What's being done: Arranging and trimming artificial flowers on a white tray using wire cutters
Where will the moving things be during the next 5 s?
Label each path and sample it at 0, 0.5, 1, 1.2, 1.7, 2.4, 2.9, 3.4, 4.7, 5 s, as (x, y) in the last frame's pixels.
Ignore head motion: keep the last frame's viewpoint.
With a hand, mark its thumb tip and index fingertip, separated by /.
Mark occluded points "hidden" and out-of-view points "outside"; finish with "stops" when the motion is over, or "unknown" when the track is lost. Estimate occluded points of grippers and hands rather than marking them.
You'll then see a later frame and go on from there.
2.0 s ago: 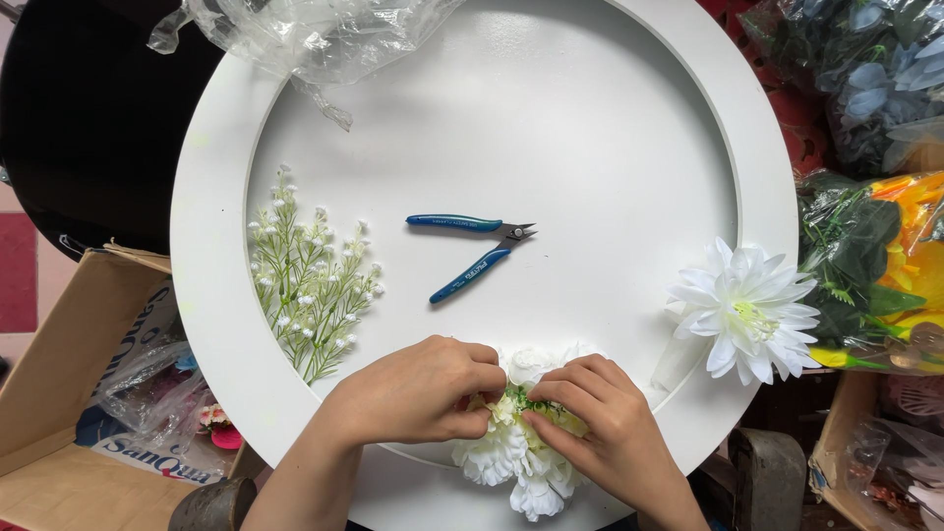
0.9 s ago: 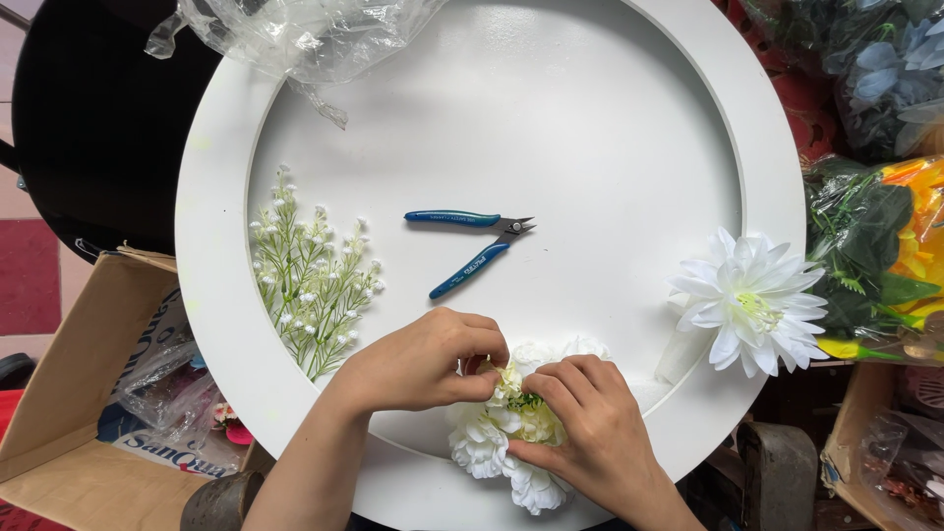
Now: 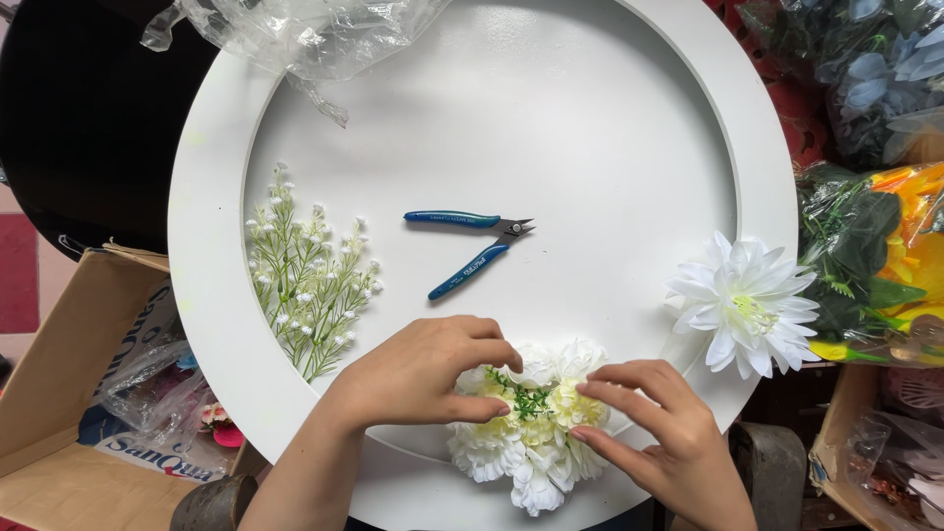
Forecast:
pale yellow artificial carnation: (572, 403) (583, 381) (581, 374) (579, 371) (584, 371) (565, 399) (563, 402) (564, 408) (559, 408) (563, 395)
left hand: (503, 408)/(512, 377) (541, 431)/(538, 394) (539, 432)/(542, 397) (538, 432)/(542, 398) (538, 431)/(540, 396) (538, 431)/(534, 394) (534, 431)/(533, 397) stops
right hand: (577, 432)/(578, 387) (595, 394)/(593, 385) (598, 386)/(593, 374) (597, 386)/(591, 374) (604, 384)/(609, 378) (582, 403)/(579, 399) (581, 416)/(579, 410) (586, 431)/(582, 424) (580, 423)/(574, 416) (583, 407)/(581, 402)

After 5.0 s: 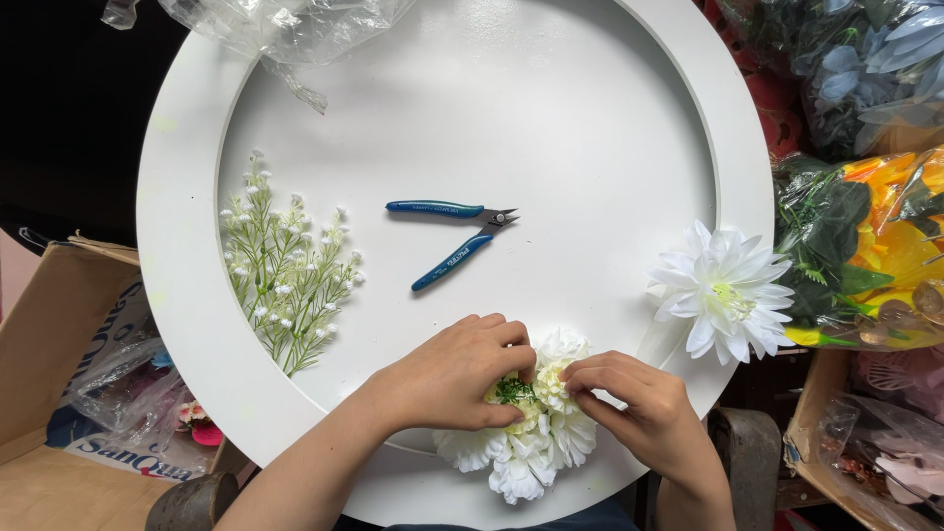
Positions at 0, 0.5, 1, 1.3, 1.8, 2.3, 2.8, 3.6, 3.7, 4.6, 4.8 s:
pale yellow artificial carnation: (555, 383) (546, 392) (552, 395) (560, 403) stops
small green leafy sprig: (510, 391) (509, 390) (515, 391) (519, 389) (521, 384) (531, 381) stops
left hand: (521, 418)/(519, 388) (519, 421)/(518, 386) (522, 421)/(521, 386) (510, 398)/(515, 366) (498, 390)/(523, 382) (499, 393)/(511, 389) (516, 382)/(533, 384) (501, 348)/(514, 356) (496, 354)/(508, 360) (522, 374)/(529, 359) (530, 399)/(548, 363)
right hand: (575, 395)/(572, 390) (562, 401)/(556, 398) (571, 414)/(570, 400) (620, 380)/(610, 363) (533, 397)/(517, 356) (563, 373)/(545, 363) (560, 371)/(552, 362) (540, 371)/(541, 364) (551, 366)/(547, 359) (550, 378)/(542, 363) (555, 361)/(547, 330)

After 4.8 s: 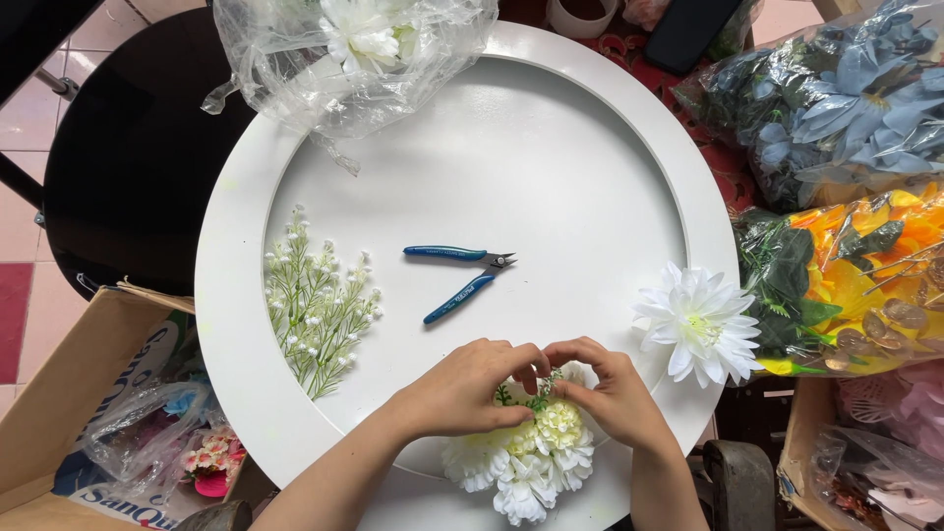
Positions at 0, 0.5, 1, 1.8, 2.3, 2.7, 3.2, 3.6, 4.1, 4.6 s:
left hand: (527, 415)/(542, 382) (529, 392)/(520, 376) (512, 399)/(519, 386) (525, 405)/(544, 375) (511, 396)/(532, 376) (518, 379)/(521, 349) (509, 356)/(513, 340) (509, 354)/(513, 338) (514, 428)/(516, 394) (541, 454)/(540, 436)
right hand: (550, 385)/(542, 356) (584, 376)/(575, 344) (562, 415)/(558, 369) (540, 391)/(551, 377) (552, 378)/(556, 363) (597, 382)/(589, 368) (571, 446)/(565, 409) (566, 442)/(563, 427) (578, 455)/(568, 422) (554, 434)/(558, 391)

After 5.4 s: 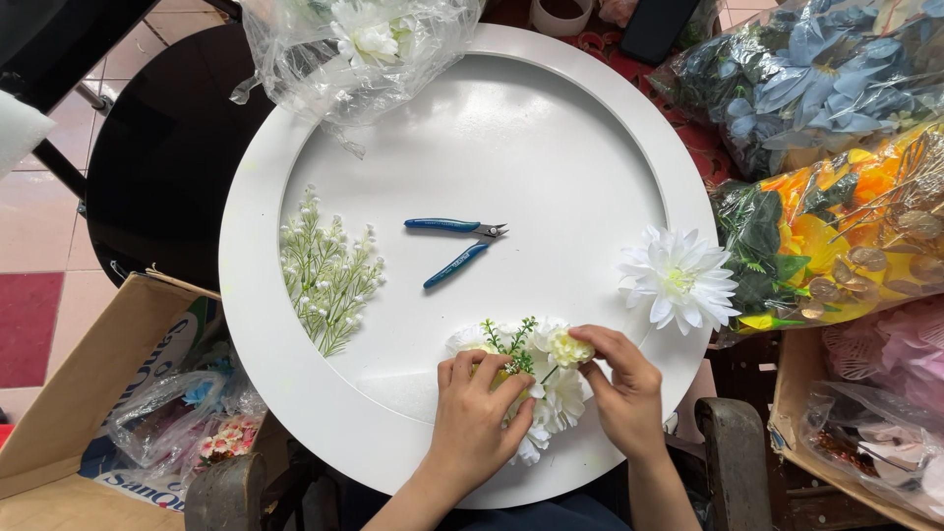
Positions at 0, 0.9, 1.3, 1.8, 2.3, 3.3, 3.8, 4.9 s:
pale yellow artificial carnation: (568, 347) (548, 348) (543, 352) (553, 350) (546, 355) (541, 363) (545, 375) (547, 376)
left hand: (530, 398)/(528, 384) (531, 396)/(529, 388) (527, 396)/(526, 392) (530, 396)/(527, 391) (526, 393)/(520, 393) (527, 396)/(519, 396) (529, 398)/(524, 397) (493, 409)/(490, 381)
right hand: (580, 360)/(573, 332) (574, 354)/(551, 338) (568, 361)/(545, 346) (581, 363)/(562, 343) (574, 362)/(547, 346) (573, 372)/(544, 352) (571, 393)/(553, 349) (579, 421)/(566, 397)

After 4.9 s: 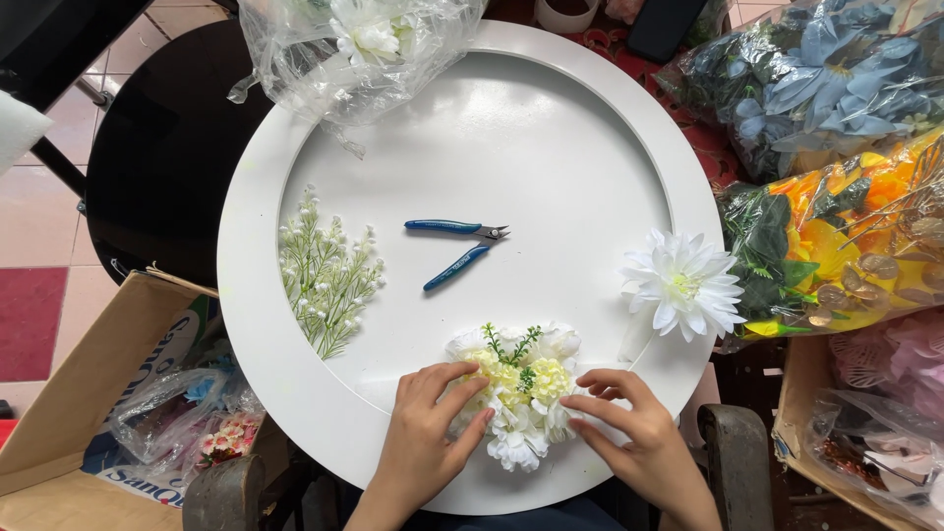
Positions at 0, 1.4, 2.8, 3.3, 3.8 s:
left hand: (489, 411)/(486, 382) (472, 395)/(480, 373) (432, 396)/(447, 380) (480, 390)/(485, 361) (510, 363)/(509, 340)
right hand: (575, 424)/(562, 400) (545, 420)/(547, 391) (586, 397)/(583, 371) (542, 402)/(558, 331) (537, 346)/(511, 322)

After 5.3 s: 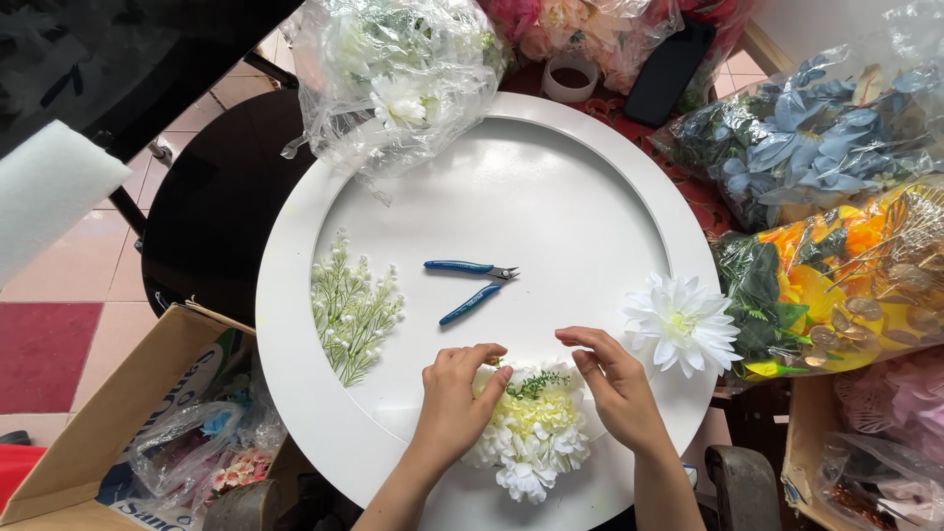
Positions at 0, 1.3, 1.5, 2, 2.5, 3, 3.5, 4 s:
left hand: (508, 370)/(506, 355) (509, 372)/(512, 353) (494, 384)/(512, 367) (493, 355)/(498, 377) (471, 339)/(471, 365) stops
right hand: (579, 353)/(558, 338) (589, 375)/(577, 347) (572, 388)/(557, 356) (579, 372)/(558, 361) (583, 410)/(562, 382) (560, 386)/(562, 377) (585, 375)/(566, 365) (565, 385)/(561, 382)

